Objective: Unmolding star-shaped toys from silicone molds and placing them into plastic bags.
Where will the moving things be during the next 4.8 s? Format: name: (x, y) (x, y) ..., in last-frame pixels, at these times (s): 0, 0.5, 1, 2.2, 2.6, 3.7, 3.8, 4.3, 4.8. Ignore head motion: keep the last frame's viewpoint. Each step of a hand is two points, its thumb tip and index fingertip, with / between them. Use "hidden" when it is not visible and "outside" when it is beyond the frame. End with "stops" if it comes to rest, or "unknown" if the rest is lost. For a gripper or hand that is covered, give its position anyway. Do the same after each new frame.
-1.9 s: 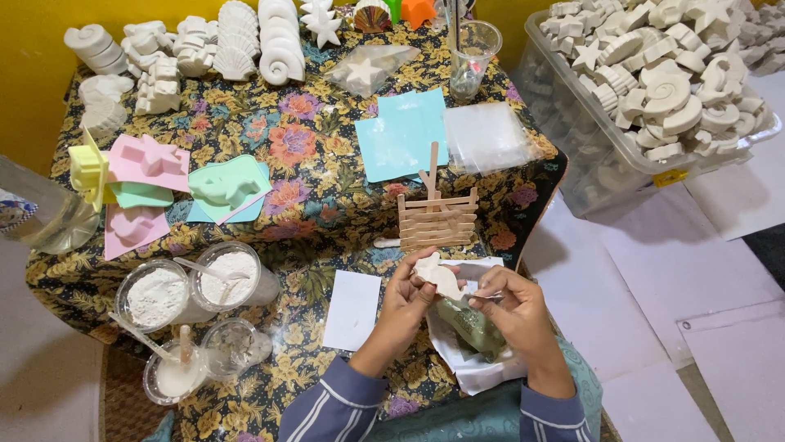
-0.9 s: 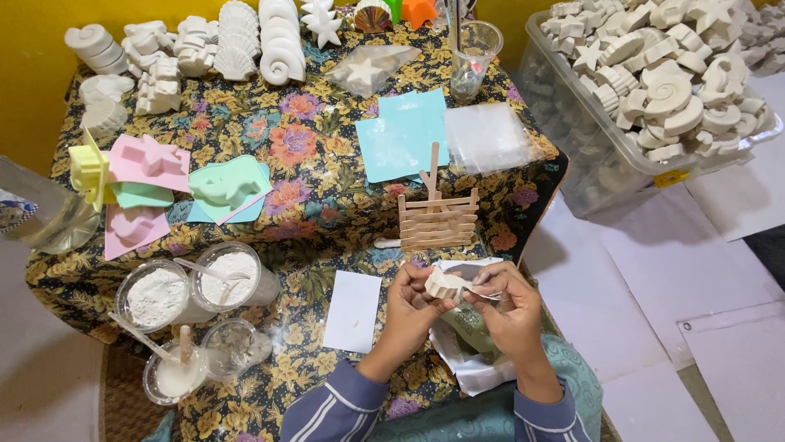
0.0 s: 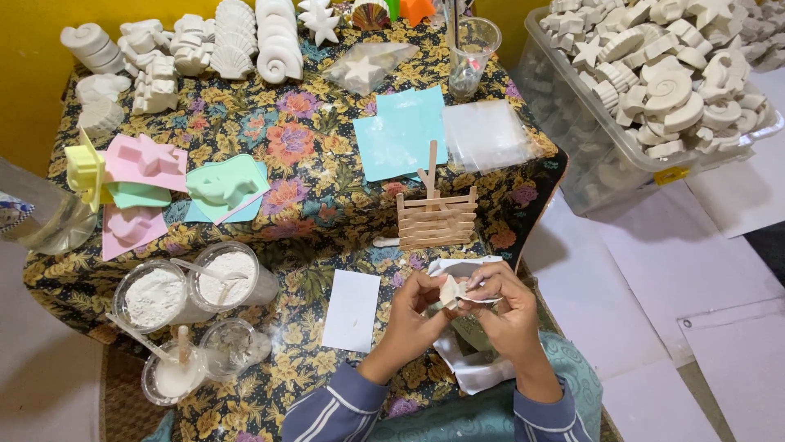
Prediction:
white plaster seahorse: (450, 291) (456, 288) (455, 290) (463, 310) (457, 308) (455, 309) (454, 310) (450, 307) (449, 302)
small piece of sandpaper: (480, 297) (479, 298) (507, 276) (492, 282) (482, 288) (483, 294) (482, 295) (474, 285) (475, 293)
left hand: (461, 308)/(445, 290) (451, 307)/(448, 284) (448, 293)/(459, 258) (459, 305)/(468, 293) (452, 301)/(460, 289) (441, 289)/(456, 277) (441, 291)/(455, 282) (441, 297)/(452, 281) (438, 293)/(446, 276)
right hand: (461, 301)/(470, 301) (459, 300)/(472, 303) (497, 274)/(506, 267) (485, 283)/(486, 286) (470, 290)/(479, 294) (467, 295)/(478, 297) (466, 297)/(480, 299) (473, 290)/(488, 296) (461, 296)/(473, 299)

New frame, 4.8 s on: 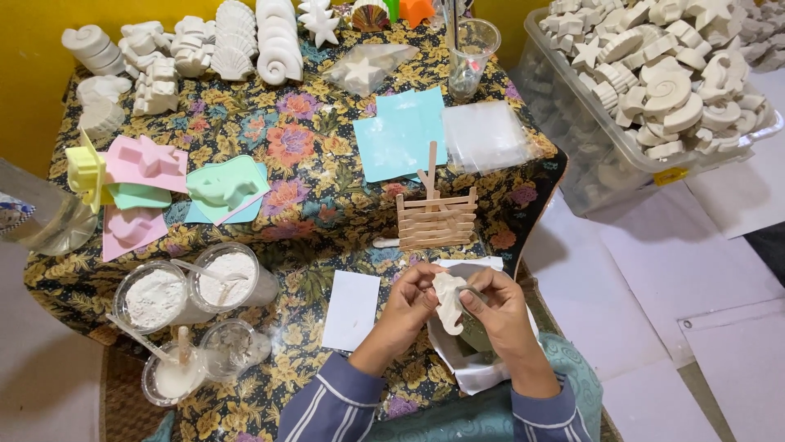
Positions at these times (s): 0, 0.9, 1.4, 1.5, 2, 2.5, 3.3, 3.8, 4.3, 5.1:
white plaster seahorse: (449, 301) (447, 301) (446, 295) (441, 287) (434, 277) (438, 282) (437, 278) (431, 273) (438, 276) (447, 276)
small piece of sandpaper: (475, 292) (468, 315) (491, 289) (486, 293) (457, 287) (458, 287) (469, 297) (466, 298) (472, 296) (478, 295)
left hand: (437, 292)/(446, 275) (438, 290)/(448, 275) (434, 285)/(445, 271) (427, 278)/(440, 260) (434, 288)/(420, 264) (442, 295)/(429, 271) (420, 276)/(424, 261) (419, 273)/(410, 261) (436, 288)/(412, 278) (441, 300)/(429, 286)
right hand: (461, 295)/(473, 298) (452, 320)/(475, 322) (485, 290)/(497, 291) (474, 290)/(487, 292) (463, 280)/(478, 291) (465, 281)/(478, 292) (455, 300)/(464, 300) (461, 294)/(461, 297) (460, 294)/(463, 297) (460, 290)/(468, 295)

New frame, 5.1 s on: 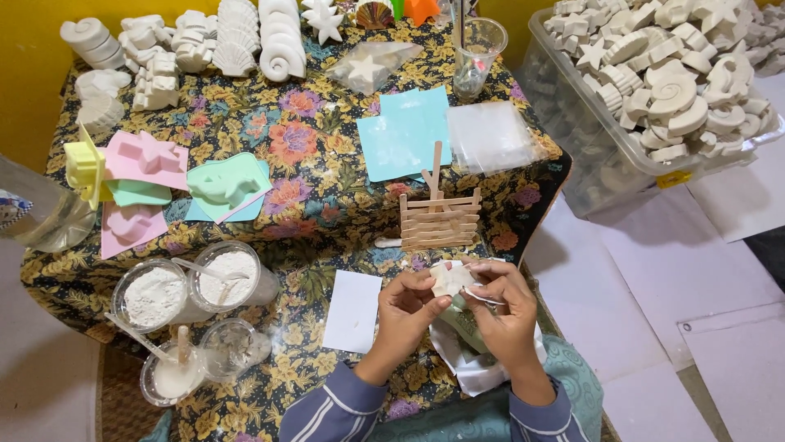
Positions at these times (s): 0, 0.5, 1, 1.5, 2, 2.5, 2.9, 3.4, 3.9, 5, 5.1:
white plaster seahorse: (451, 277) (439, 275) (428, 283) (443, 284) (472, 283) (463, 283) (361, 307) hidden hidden hidden hidden
left hand: (445, 301)/(433, 288) (414, 269)/(417, 262) (416, 266)/(428, 257) (437, 279)/(443, 259) (456, 315)/(454, 262) (461, 316)/(445, 269) (366, 337)/(352, 311) (422, 313)/(412, 288) (510, 210)/(503, 164) (505, 172)/(508, 139) (502, 171)/(515, 133)
right hand: (464, 292)/(472, 297) (461, 297)/(465, 297) (462, 313)/(472, 311) (461, 303)/(476, 248) (482, 292)/(484, 269) (473, 298)/(476, 267) (394, 315)/(387, 281) (509, 155)/(488, 127) (494, 143)/(490, 130) (506, 118)/(507, 114) (513, 102)/(512, 103)

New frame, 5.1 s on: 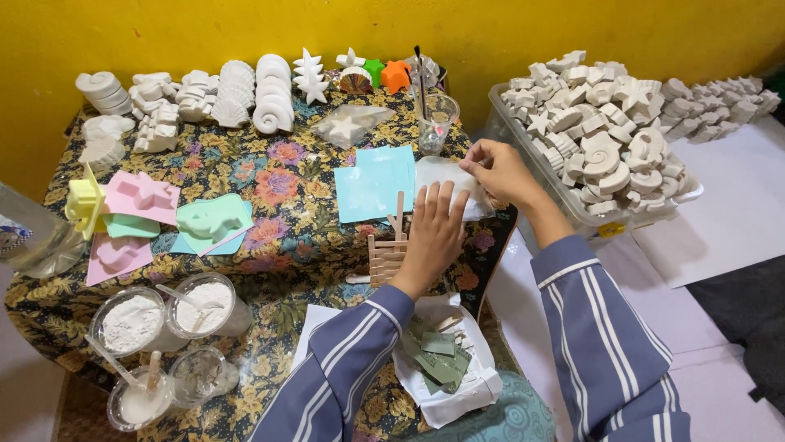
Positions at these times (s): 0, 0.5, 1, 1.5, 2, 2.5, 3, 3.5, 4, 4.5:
white plaster seahorse: hidden (318, 350) (318, 350) (318, 350) (318, 350) (318, 350) (318, 350) (326, 364) (336, 383) (322, 394)
clear plastic bag: (446, 182) (450, 157) (473, 176) (306, 362) (298, 376) (290, 337) (248, 379) (230, 386) (236, 389) (272, 373)
left hand: (458, 222)/(465, 191) (485, 230)/(466, 184) (453, 270)/(407, 205) (308, 377)/(271, 344) (297, 387)/(289, 384) (260, 432)/(254, 429) (254, 391)/(255, 386) (245, 395)/(250, 396) (249, 396)/(250, 395) (277, 391)/(265, 368)
right hand: (467, 165)/(466, 166) (472, 122)/(478, 130) (528, 172)/(517, 135) (336, 365)/(342, 365) (334, 380)/(309, 371) (316, 371)/(318, 316) (338, 357)/(332, 329) (349, 358)/(317, 344) (349, 402)/(342, 369) (324, 411)/(340, 386)

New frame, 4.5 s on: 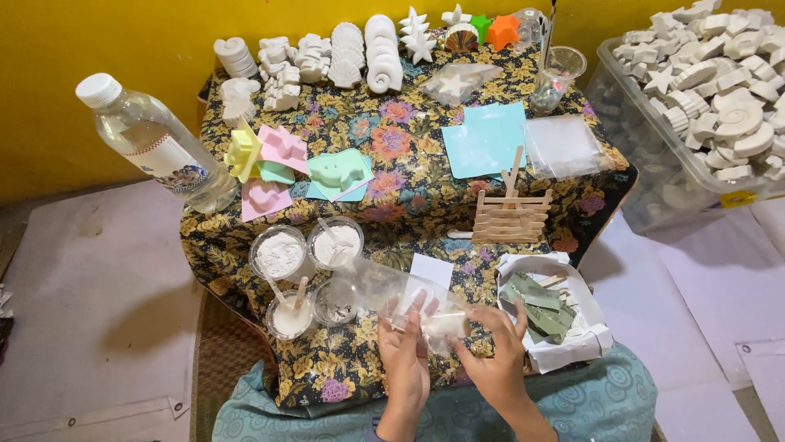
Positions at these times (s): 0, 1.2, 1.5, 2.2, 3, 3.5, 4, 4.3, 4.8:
white plaster seahorse: (446, 324) (472, 325) (459, 333) (447, 317) (446, 323) (450, 318) (445, 331) (441, 337) (452, 279)
clear plastic bag: (405, 301) (457, 316) (463, 326) (446, 306) (467, 303) (474, 307) (467, 312) (466, 317) (476, 274)
left hand: (414, 314)/(393, 299) (431, 321)/(445, 306) (434, 327)/(450, 312) (420, 313)/(435, 294) (438, 326)/(437, 293) (401, 313)/(440, 288) (421, 316)/(449, 305) (419, 311)/(449, 315) (438, 289)/(440, 287)
right hand: (449, 338)/(469, 316) (499, 335)/(479, 309) (490, 335)/(485, 312) (480, 337)/(483, 336) (522, 351)/(501, 308) (513, 320)/(506, 316) (510, 318)/(504, 330) (496, 326)/(485, 335) (499, 290)/(527, 310)

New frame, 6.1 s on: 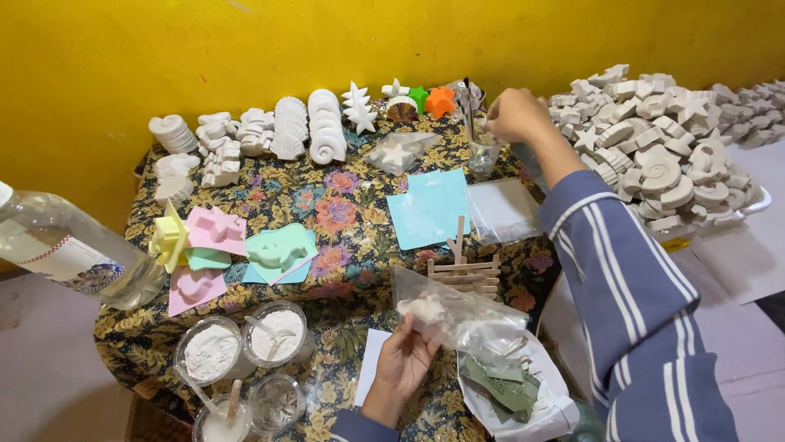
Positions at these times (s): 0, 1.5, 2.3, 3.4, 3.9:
white plaster seahorse: (423, 308) (437, 331) (450, 337) (454, 338) (459, 343)
clear plastic bag: (454, 313) (448, 316) (466, 326) (468, 328) (474, 332)
small strip of paint pots: hidden (475, 311) (485, 326) (483, 326) (478, 327)
left hand: (411, 317)/(419, 307) (416, 321)/(429, 323) (437, 330)/(437, 339) (441, 334)/(448, 335) (440, 337)/(441, 344)
right hand: (482, 127)/(486, 132) (470, 323)/(485, 329) (535, 326)/(495, 334) (534, 349)/(493, 331) (548, 338)/(489, 326)

